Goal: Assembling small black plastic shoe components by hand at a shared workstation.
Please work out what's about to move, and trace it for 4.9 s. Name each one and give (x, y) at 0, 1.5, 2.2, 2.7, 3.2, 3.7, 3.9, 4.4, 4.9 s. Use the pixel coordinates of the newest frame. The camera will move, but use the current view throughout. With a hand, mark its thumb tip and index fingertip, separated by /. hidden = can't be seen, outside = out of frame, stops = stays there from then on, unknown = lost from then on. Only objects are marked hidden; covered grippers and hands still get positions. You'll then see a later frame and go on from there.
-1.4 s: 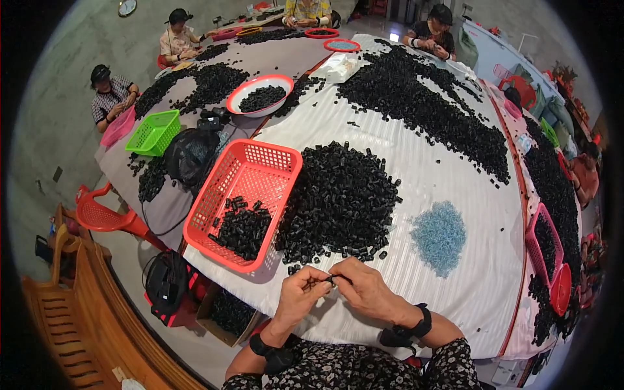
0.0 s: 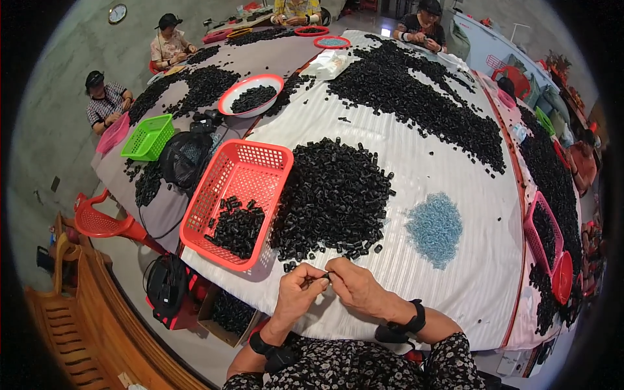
left hand: (326, 280)/(325, 276) (331, 278)/(329, 279) (331, 276)/(328, 280) (331, 272)/(329, 277) (334, 270)/(335, 263) (238, 225)/(234, 213) (243, 233)/(237, 222) (320, 284)/(329, 276) (322, 264)/(325, 253)
right hand: (333, 279)/(333, 271) (335, 281)/(337, 277) (330, 288)/(332, 273) (330, 283)/(332, 273) (334, 283)/(332, 268) (400, 220)/(398, 215) (386, 228)/(384, 223) (382, 232)/(383, 228) (367, 256)/(363, 243)

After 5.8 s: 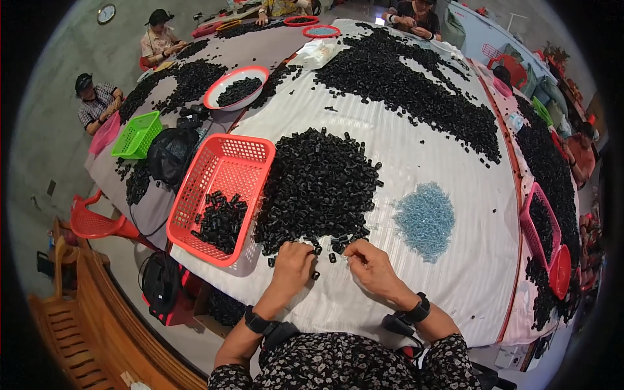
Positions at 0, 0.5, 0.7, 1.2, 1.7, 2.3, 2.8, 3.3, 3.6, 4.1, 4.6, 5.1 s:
small black plastic cap: (314, 252) (314, 270) (316, 279) (314, 276) (311, 275) (323, 290) (314, 296) (310, 294) (308, 296) (295, 287) (295, 284) (302, 284)
tiny translucent blue insert: (345, 257) (321, 266) (321, 276) (320, 273) (314, 276) hidden hidden hidden hidden hidden hidden hidden
left hand: (307, 257)/(308, 250) (312, 275)/(313, 265) (313, 282)/(314, 275) (311, 279)/(310, 273) (311, 280)/(312, 272) (320, 294)/(322, 287) (313, 297)/(316, 294) (305, 293)/(312, 291) (303, 294)/(310, 292) (291, 288)/(297, 286) (290, 286)/(297, 281) (297, 287)/(303, 281)
right hand: (351, 260)/(349, 256) (326, 269)/(323, 265) (327, 275)/(325, 273) (324, 276)/(324, 273) (320, 278)/(320, 273) (329, 288)/(327, 284) (317, 295)/(319, 292) (312, 292)/(314, 288) (310, 295)/(313, 292) (311, 260)/(310, 258) (310, 246)/(309, 243) (314, 255)/(312, 248)

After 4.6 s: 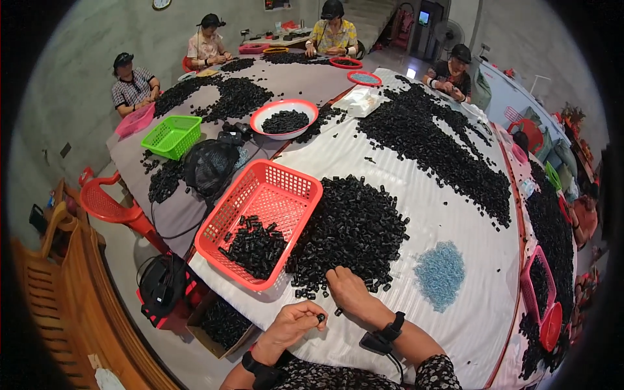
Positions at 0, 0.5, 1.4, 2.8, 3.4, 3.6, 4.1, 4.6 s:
small black plastic cap: (321, 317) (326, 318) (341, 312) hidden hidden hidden hidden hidden
small black plastic plug: hidden (336, 276) (346, 311) hidden hidden hidden hidden hidden
left hand: (317, 318)/(323, 314) (322, 320)/(328, 315) (339, 314)/(341, 310) (334, 312)/(333, 313) (336, 310)/(336, 313) stops
right hand: (334, 284)/(334, 281) (336, 292)/(335, 287) (349, 313)/(343, 306) (338, 325)/(339, 314) (335, 320)/(337, 310) stops

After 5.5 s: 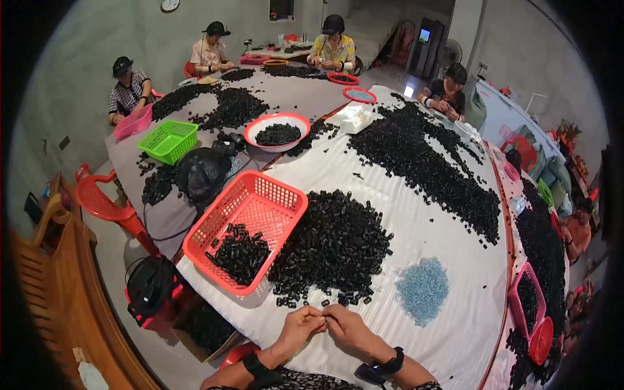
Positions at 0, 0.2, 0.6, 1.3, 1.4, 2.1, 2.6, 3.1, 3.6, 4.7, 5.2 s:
left hand: (322, 316)/(323, 315) (322, 318)/(323, 317) (323, 319)/(322, 319) (321, 318)/(320, 319) (321, 318)/(320, 320) (316, 319)/(312, 321) (318, 318)/(319, 315) (320, 315)/(321, 315) (321, 315)/(323, 310) (289, 296)/(291, 282) (290, 272)/(294, 267)
right hand: (331, 317)/(327, 312) (332, 318)/(329, 314) (327, 320)/(328, 315) (326, 323)/(323, 318) (324, 326)/(322, 316) (314, 328)/(312, 315) (316, 323)/(317, 306) (317, 324)/(319, 311) (317, 323)/(319, 309) (396, 296)/(398, 294) (396, 297)/(399, 292)

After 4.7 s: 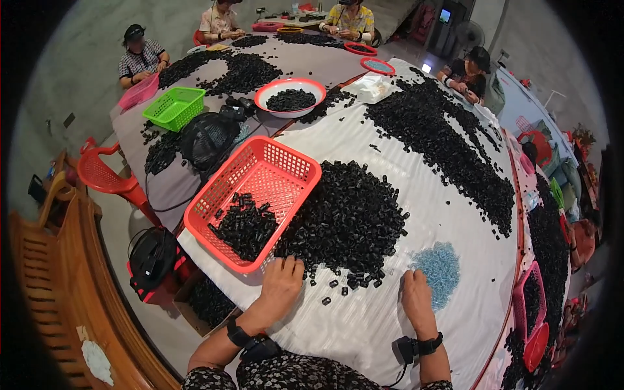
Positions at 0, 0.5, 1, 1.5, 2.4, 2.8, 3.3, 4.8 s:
tiny translucent blue insert: hidden hidden (391, 281) (383, 274) (386, 307) (376, 306) (379, 306) (360, 282)
left hand: (296, 275)/(299, 261) (298, 249)/(302, 244) (309, 256)/(311, 247) (324, 266)/(327, 262) (381, 308)/(376, 308) (371, 309)/(368, 309) (373, 305)/(369, 312) (325, 279)/(329, 268)
right hand: (407, 282)/(408, 281) (406, 284)/(410, 278) (395, 282)/(399, 282) (386, 278)/(386, 278) (393, 303)/(393, 300) (379, 306)/(377, 305) (382, 310)/(383, 303) (367, 282)/(368, 278)

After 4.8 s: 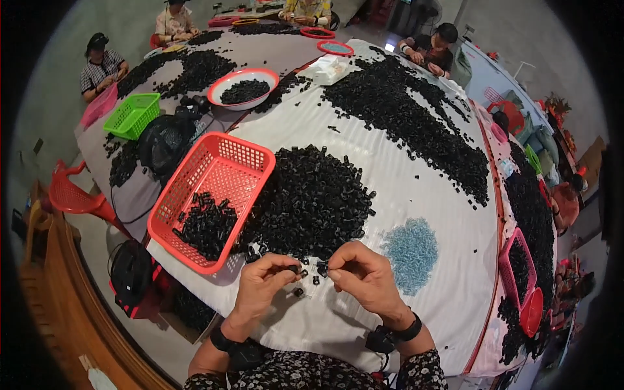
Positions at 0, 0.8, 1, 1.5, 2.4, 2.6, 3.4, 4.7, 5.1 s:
small black plastic cap: (293, 270) (292, 270) (293, 271) (289, 274) (303, 304) (302, 307) (255, 278) (258, 290) (279, 290)
tiny translucent blue insert: (328, 273) (309, 270) (308, 271) (300, 273) hidden hidden hidden hidden hidden
left hand: (294, 273)/(296, 261) (288, 276)/(293, 261) (289, 275)/(293, 262) (282, 268)/(284, 266) (298, 303)/(301, 299) (298, 310)/(303, 304) (251, 281)/(252, 273) (254, 291)/(257, 286) (274, 292)/(277, 287)
right hand: (334, 272)/(336, 269) (312, 271)/(313, 266) (311, 269)/(313, 266) (304, 273)/(306, 272) (306, 302)/(312, 300) (305, 308)/(312, 307) (315, 277)/(319, 272) (311, 268)/(314, 268) (313, 269)/(314, 269)

